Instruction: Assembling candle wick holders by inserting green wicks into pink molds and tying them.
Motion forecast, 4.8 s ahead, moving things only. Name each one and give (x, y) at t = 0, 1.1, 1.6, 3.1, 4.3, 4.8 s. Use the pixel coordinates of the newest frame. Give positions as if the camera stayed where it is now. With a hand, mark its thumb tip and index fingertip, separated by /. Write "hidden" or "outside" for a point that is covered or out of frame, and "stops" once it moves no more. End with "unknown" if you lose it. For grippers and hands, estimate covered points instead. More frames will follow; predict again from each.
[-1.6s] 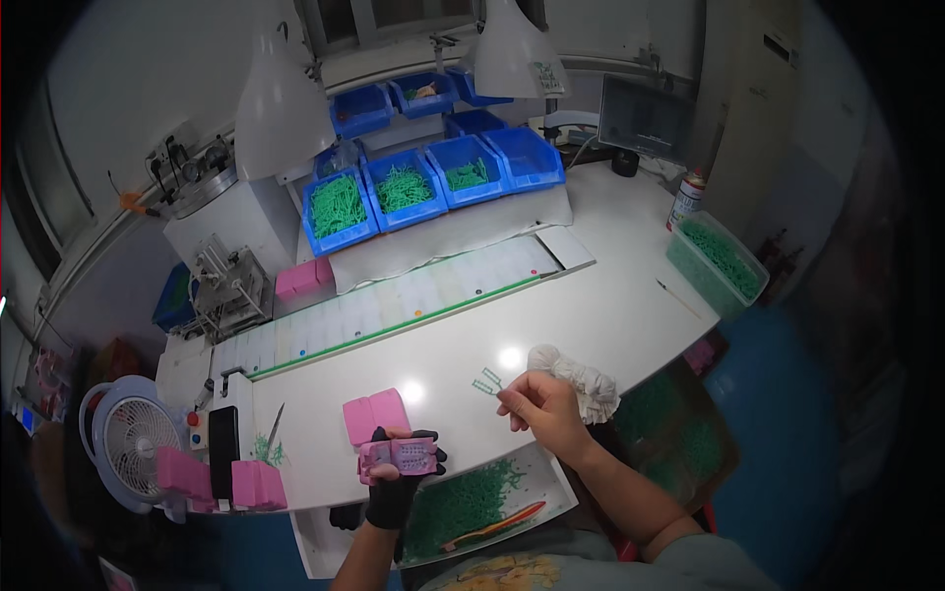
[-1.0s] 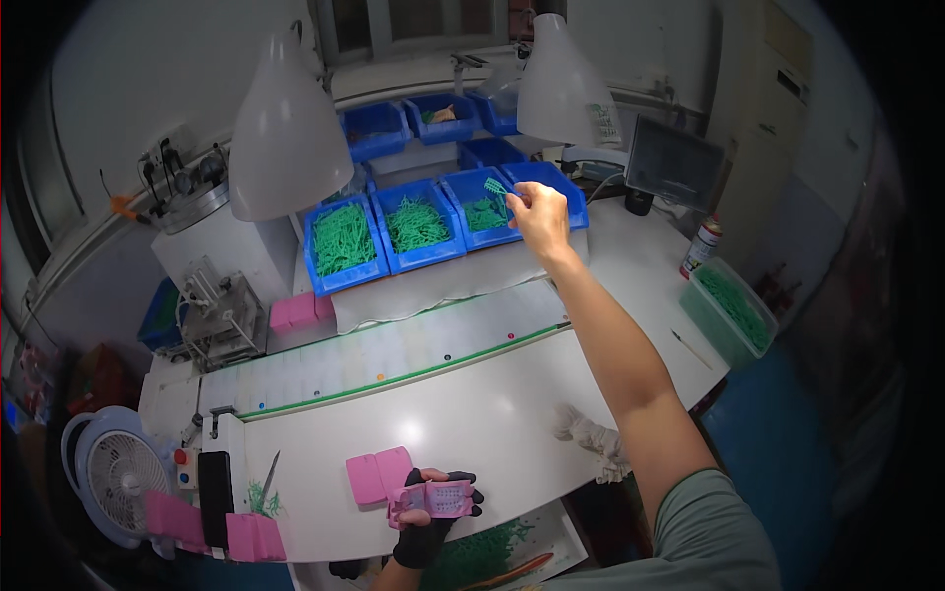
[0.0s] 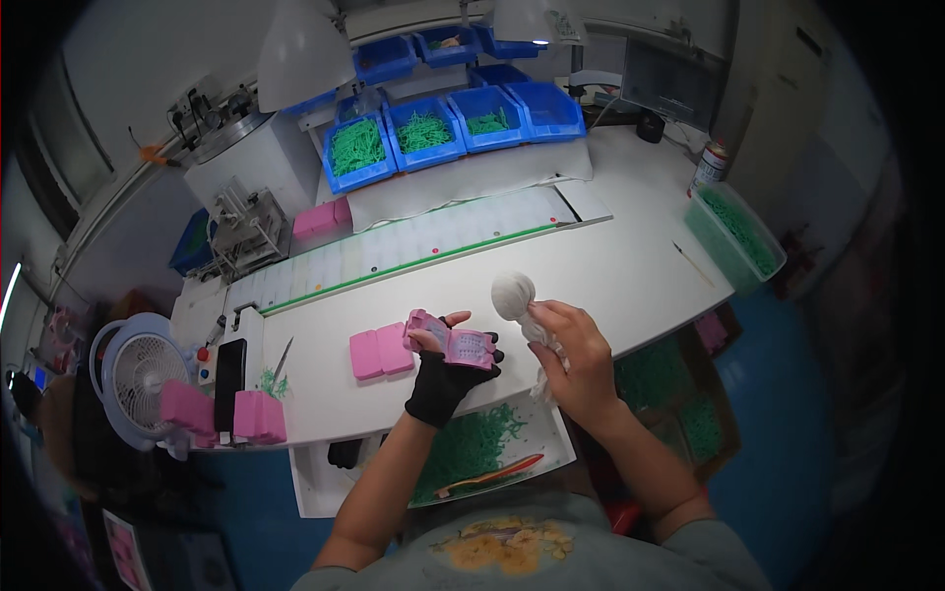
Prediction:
pink silicone mold: (452, 343) (445, 373) (441, 393) (455, 404) (492, 365) (499, 217)
white tied cloth pouch: (529, 318) (593, 326) stops
left hand: (417, 323)/(474, 319) (446, 371)/(432, 359) (439, 389)/(437, 379) (462, 419)/(452, 389) (484, 388)/(508, 323) (511, 236)/(494, 192)
right hand: (536, 345)/(534, 306) (464, 379)/(472, 374) (447, 404)/(457, 382) (455, 397)/(454, 380) (494, 342)/(492, 329) (522, 346)/(525, 333)

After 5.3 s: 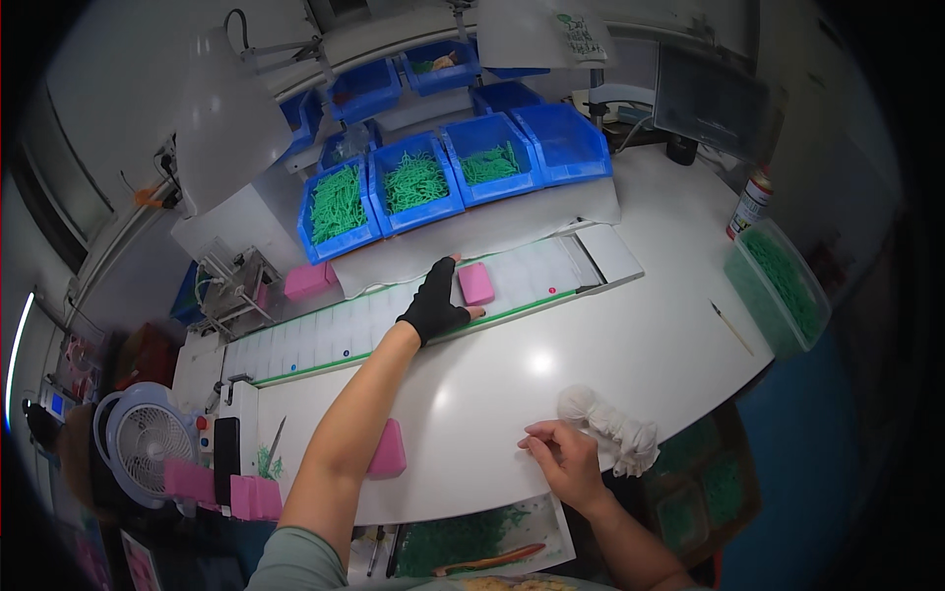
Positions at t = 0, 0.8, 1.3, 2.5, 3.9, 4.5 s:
pink silicone mold: (475, 284) (417, 304) (384, 304) (476, 286) stops
pink silicone mold: (388, 448) (388, 448) (388, 448) (388, 448) (440, 467) (454, 470)
left hand: (477, 311)/(455, 258) (425, 328)/(412, 283) (395, 332)/(381, 285) (400, 376)/(363, 375) (442, 494)/(430, 471) (448, 491)/(443, 473)
right hand: (533, 443)/(532, 433) (536, 434)/(534, 430) (526, 444)/(528, 436) (533, 436)/(531, 431) (444, 473)/(443, 461) (452, 484)/(458, 451)

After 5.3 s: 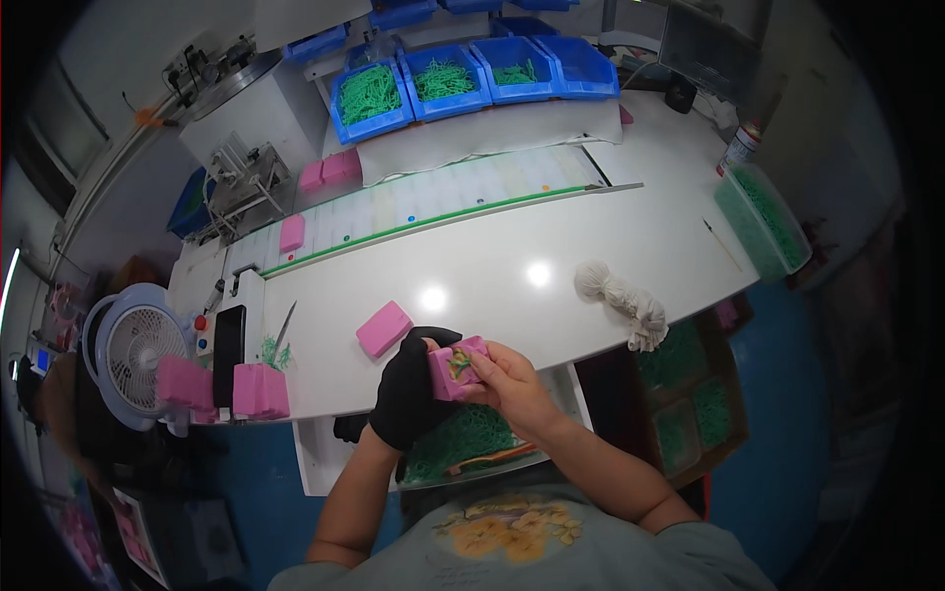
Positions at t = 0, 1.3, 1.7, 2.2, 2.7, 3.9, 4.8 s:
pink silicone mold: (458, 369) (433, 383) (453, 398) (424, 395) (424, 377) (419, 349) (429, 354)
green looped wax piece: (459, 363) (438, 377) (457, 392) (452, 400) (452, 379) (452, 339) (456, 353)
left hand: (477, 386)/(449, 341) (455, 403)/(416, 366) (477, 430)/(435, 381) (365, 406)/(445, 369) (409, 391)/(446, 361) (387, 348)/(429, 321) (403, 347)/(442, 332)
right hand: (475, 351)/(454, 355) (476, 391)/(468, 392) (468, 366)/(465, 380) (468, 382)/(464, 387) (470, 370)/(477, 367) (457, 352)/(459, 349) (467, 349)/(477, 352)

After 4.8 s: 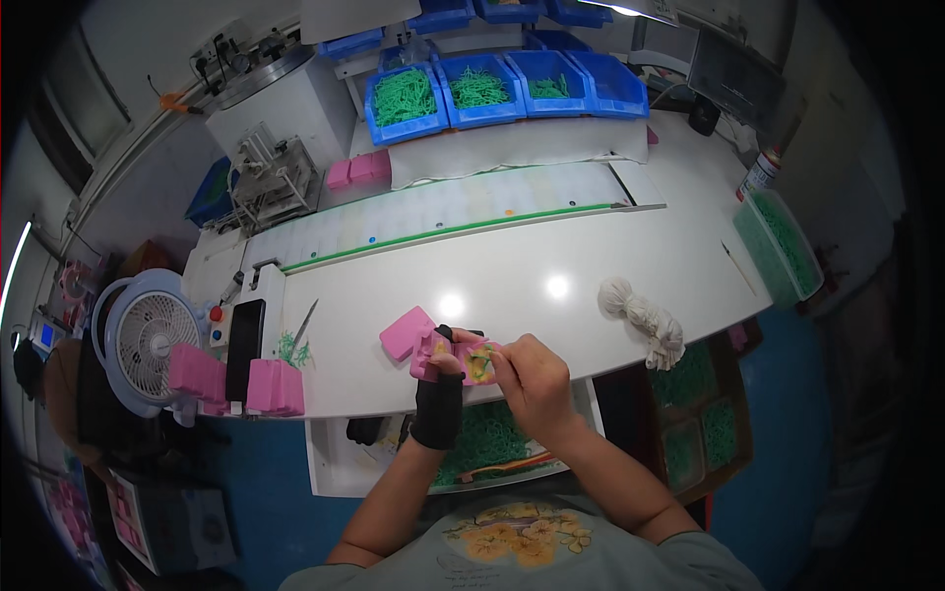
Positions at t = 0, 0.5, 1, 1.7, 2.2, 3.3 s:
green looped wax piece: (481, 362) (495, 342) (513, 346) (483, 393) stops
left hand: (432, 353)/(467, 340) (428, 336)/(453, 334) (492, 394)/(448, 337) (478, 402)/(478, 386) stops
right hand: (493, 358)/(503, 361) (514, 341)/(515, 349) (535, 339)/(521, 357) (496, 394)/(499, 392) stops

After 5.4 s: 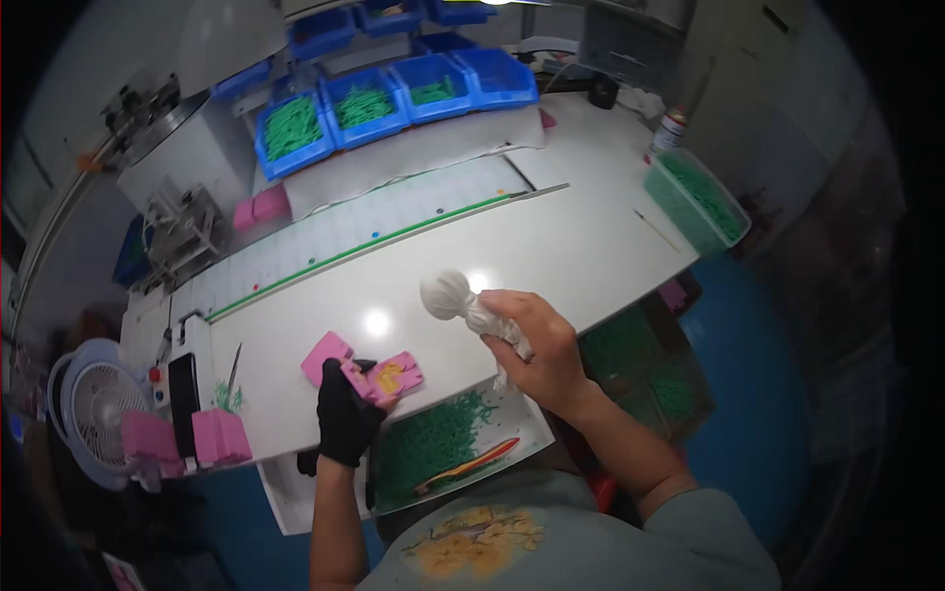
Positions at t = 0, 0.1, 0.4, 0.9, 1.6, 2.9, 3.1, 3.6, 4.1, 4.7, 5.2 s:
pink silicone mold: (384, 378) (386, 377) (387, 380) (384, 428) (403, 397) (388, 388) (378, 382) (407, 384) (398, 404) (407, 385) (389, 299)
white tied cloth pouch: (477, 315) (441, 334) (415, 348) (393, 370) (518, 315) stops
left hand: (394, 399)/(352, 372) (401, 399)/(356, 369) (403, 398)/(359, 367) (324, 372)/(380, 369) (406, 393)/(384, 378) (393, 384)/(376, 379) (385, 380)/(368, 377) (416, 400)/(391, 360) (400, 406)/(397, 390) (417, 401)/(378, 361) (403, 341)/(395, 276)
right hand: (496, 341)/(493, 308) (460, 362)/(453, 332) (444, 372)/(425, 351) (430, 384)/(399, 369) (420, 383)/(423, 386) (404, 391)/(408, 368) (405, 388)/(404, 369) (434, 374)/(419, 357) (416, 410)/(412, 387) (419, 398)/(424, 374) (455, 342)/(447, 333)

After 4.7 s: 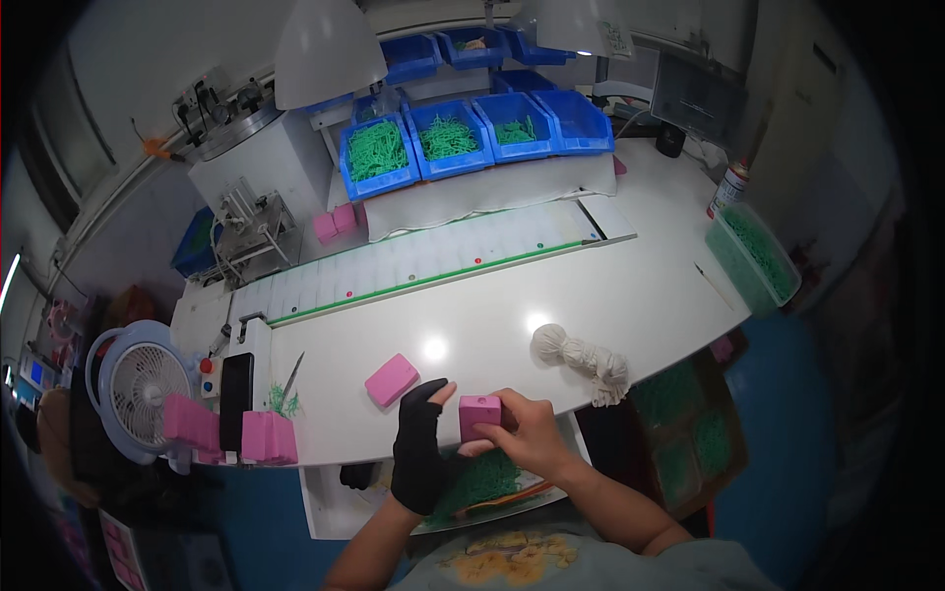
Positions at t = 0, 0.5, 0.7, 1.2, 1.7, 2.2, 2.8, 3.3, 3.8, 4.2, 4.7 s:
pink silicone mold: (480, 417) (470, 332) (372, 271) (329, 267) (304, 280) (278, 285) (278, 285) hidden hidden hidden hidden
pink silicone mold: (391, 380) (391, 380) (391, 380) (391, 380) (391, 380) (445, 387) (483, 385) (501, 394) (503, 403) (465, 414) (463, 428)
green stemmed wax piece: hidden hidden hidden hidden hidden hidden hidden hidden (501, 396) (470, 408) (474, 421)
left hand: (479, 431)/(447, 389) (468, 372)/(470, 310) (380, 300)/(367, 255) (334, 290)/(327, 247) (319, 301)/(305, 249) (445, 412)/(443, 365) (483, 404)/(471, 388) (495, 403)/(492, 393) (494, 420)/(494, 385) (485, 439)/(450, 396) (481, 451)/(448, 412)
right hand: (478, 428)/(486, 407) (519, 380)/(512, 370) (531, 383)/(526, 376) (533, 391)/(532, 386) (533, 389)/(532, 384) (509, 386)/(497, 380) (491, 393)/(481, 381) (505, 393)/(500, 385) (516, 388)/(497, 385) (494, 394)/(481, 401) (488, 424)/(484, 426)

